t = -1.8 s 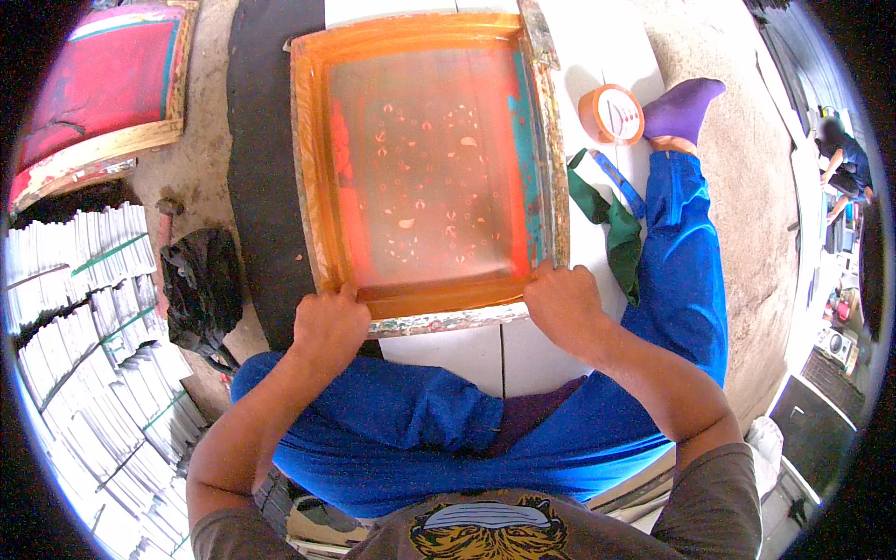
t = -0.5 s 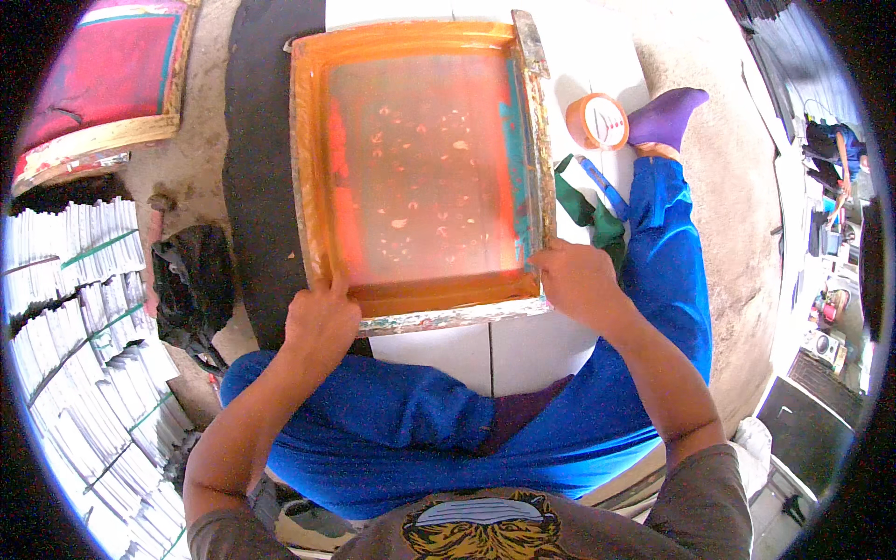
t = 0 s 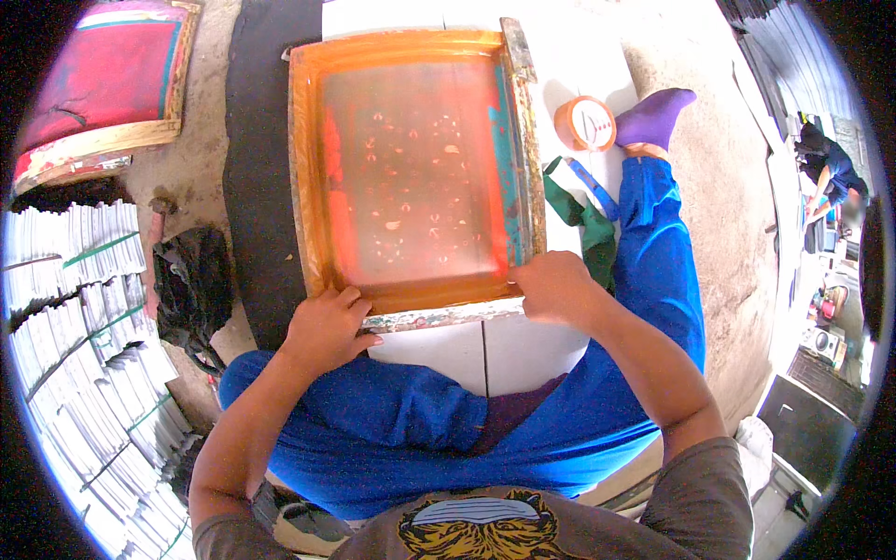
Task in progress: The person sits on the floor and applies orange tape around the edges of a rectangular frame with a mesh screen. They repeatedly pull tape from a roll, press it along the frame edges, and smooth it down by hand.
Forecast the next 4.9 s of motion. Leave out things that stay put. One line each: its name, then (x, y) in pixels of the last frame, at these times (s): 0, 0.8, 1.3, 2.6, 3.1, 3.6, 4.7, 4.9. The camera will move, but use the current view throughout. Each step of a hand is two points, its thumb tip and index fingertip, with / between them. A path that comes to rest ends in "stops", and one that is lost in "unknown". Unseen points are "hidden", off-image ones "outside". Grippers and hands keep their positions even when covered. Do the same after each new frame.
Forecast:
left hand: (374, 340)/(361, 311) (373, 344)/(350, 313) (329, 284)/(309, 261) (331, 267)/(308, 259) (330, 266)/(307, 256) (322, 265)/(294, 241) (519, 308)/(508, 280) (519, 311)/(502, 278)
right hand: (537, 300)/(526, 288) (538, 304)/(523, 288) (496, 319)/(491, 291) (364, 339)/(362, 310) (362, 349)/(358, 311) (451, 325)/(458, 293) (515, 249)/(533, 243) (516, 249)/(535, 241)

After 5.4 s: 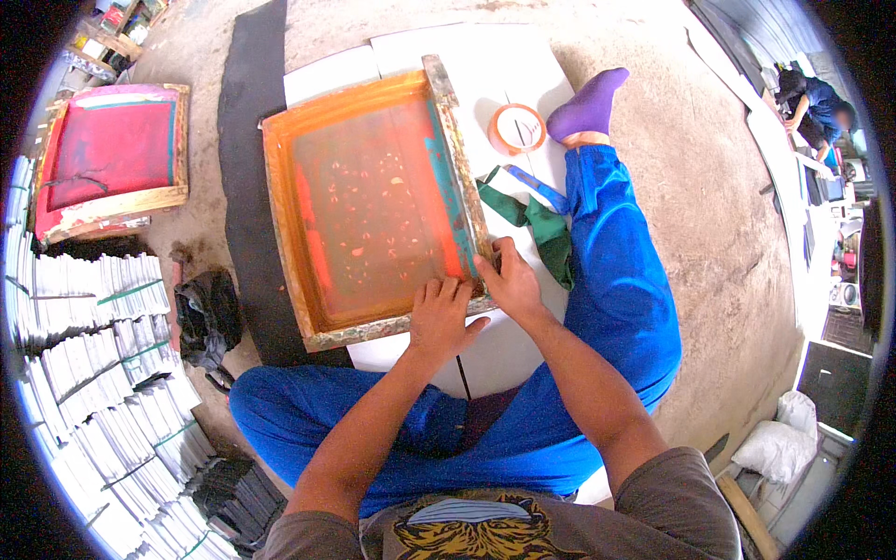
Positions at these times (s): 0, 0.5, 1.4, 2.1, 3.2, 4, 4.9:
left hand: (487, 322)/(471, 284) (482, 317)/(471, 280) (423, 325)/(407, 302) (323, 307)/(313, 302) (328, 305)/(317, 303) (324, 301)/(312, 296) (323, 300)/(314, 291)
right hand: (478, 259)/(497, 245) (477, 259)/(497, 244) (491, 304)/(490, 287) (428, 334)/(418, 302) (357, 352)/(357, 323) (400, 341)/(401, 311) (476, 307)/(463, 278)

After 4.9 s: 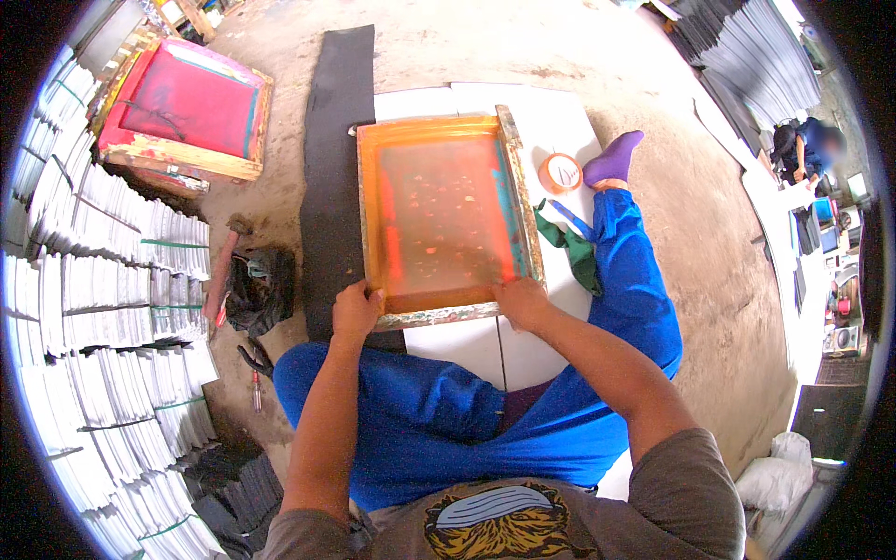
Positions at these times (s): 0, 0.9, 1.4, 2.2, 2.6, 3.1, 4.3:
left hand: (380, 293)/(369, 286) (385, 293)/(374, 289) (387, 293)/(376, 288) (380, 294)/(367, 290) (424, 331)/(419, 301) (413, 328)/(401, 309) (418, 347)/(409, 321)
right hand: (513, 318)/(504, 292) (411, 329)/(403, 294) (413, 334)/(404, 310) (504, 320)/(507, 300) (480, 322)/(474, 298) (507, 312)/(504, 299) (540, 324)/(531, 297)

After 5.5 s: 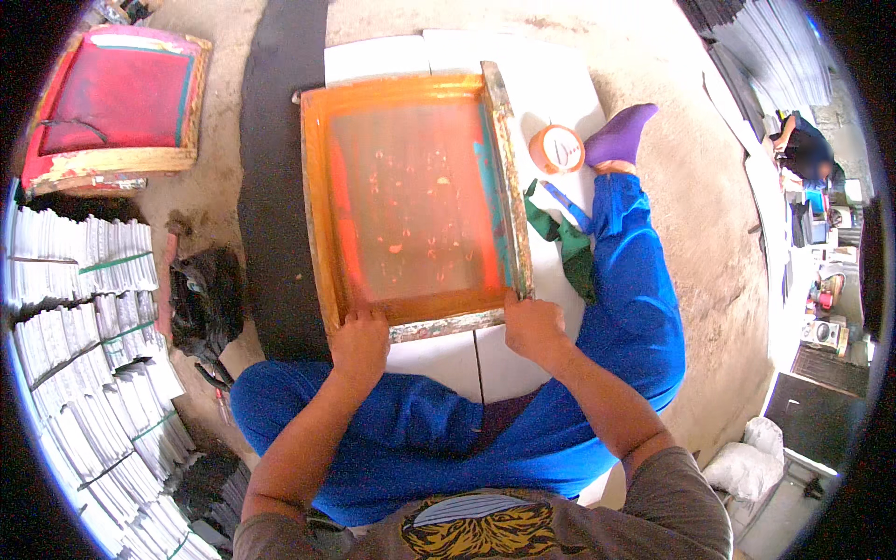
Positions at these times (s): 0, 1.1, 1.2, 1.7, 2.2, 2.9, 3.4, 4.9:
roll of orange tape: (557, 150) (561, 183) (557, 213) (564, 334) (565, 355) (540, 394) (523, 364) (533, 323)
left hand: (381, 342)/(372, 324) (461, 305)/(436, 261) (523, 332)/(500, 260) (560, 395)/(556, 366) (554, 409)/(523, 413) (492, 373)/(468, 349) (440, 355)/(431, 344) (372, 316)/(369, 311)
right hand: (517, 326)/(515, 303) (568, 233)/(576, 215) (565, 272)/(574, 250) (556, 372)/(569, 353) (556, 388)/(571, 369) (552, 436)/(561, 376) (513, 384)/(536, 342) (526, 343)/(540, 306)

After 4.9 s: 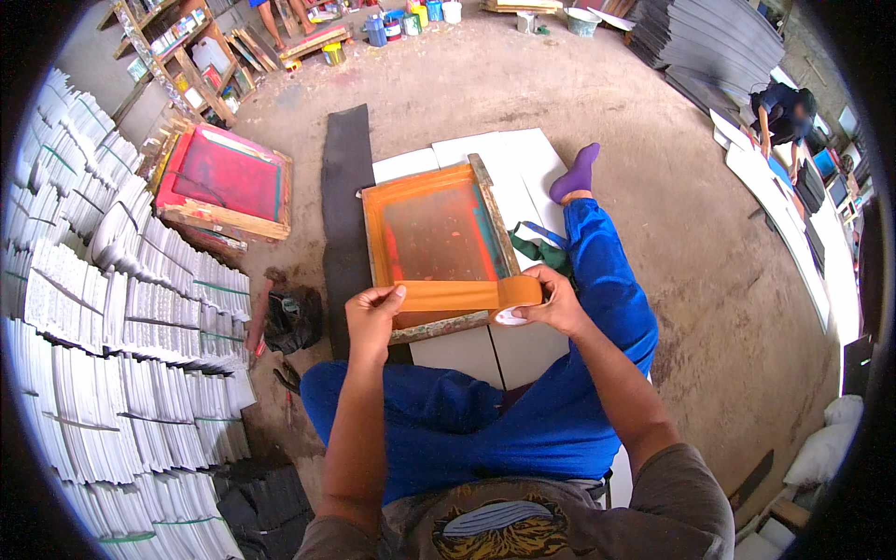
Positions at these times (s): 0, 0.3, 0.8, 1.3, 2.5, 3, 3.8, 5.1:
roll of orange tape: (517, 300) (537, 293) (523, 330) (503, 316) (523, 285) (536, 301) (530, 298) (538, 291)
left hand: (404, 288)/(403, 290) (390, 293)/(390, 295) (386, 320)/(385, 324) (366, 285)/(368, 289) (370, 303)/(371, 307) (380, 313)/(374, 316) stops
right hand: (515, 315)/(519, 287) (533, 309)/(533, 283) (526, 327)/(525, 314) (507, 312)/(513, 295) (522, 308)/(523, 274) (529, 322)/(528, 295) (521, 316)/(517, 301) (499, 337)/(505, 295)

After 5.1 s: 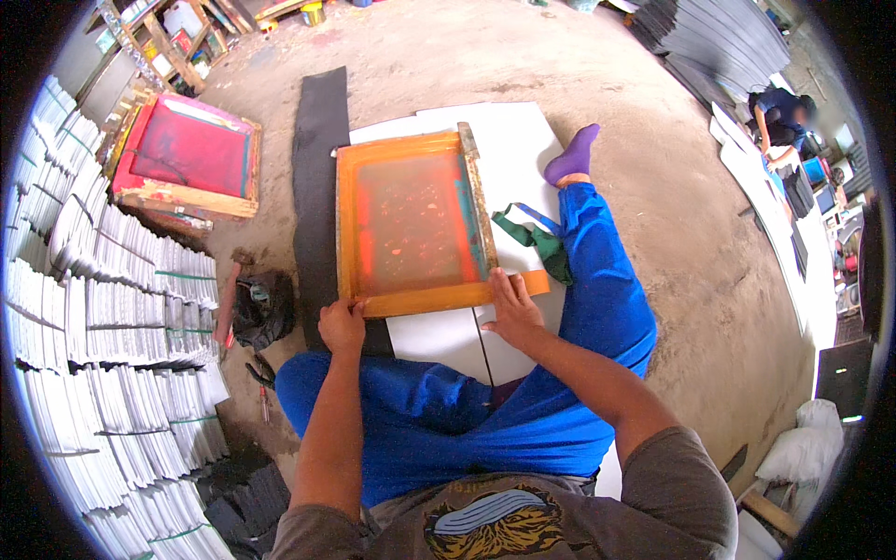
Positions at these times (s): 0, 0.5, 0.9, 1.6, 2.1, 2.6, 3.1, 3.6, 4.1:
roll of orange tape: (533, 283) (533, 283) (533, 283) (533, 283) (533, 283) (533, 283) (533, 283) (527, 292) (528, 198)
blue utility knife: (538, 218) (533, 213) (529, 201) (501, 286) (500, 287) (499, 298) (517, 289) (536, 281) (531, 202)
right hand: (485, 325)/(492, 280) (536, 229)/(539, 223) (535, 220)/(539, 211) (507, 308)/(505, 287) (506, 309)/(503, 289) (504, 321)/(503, 294) (520, 307)/(525, 282) (530, 293)/(543, 287) (523, 218)/(536, 208)

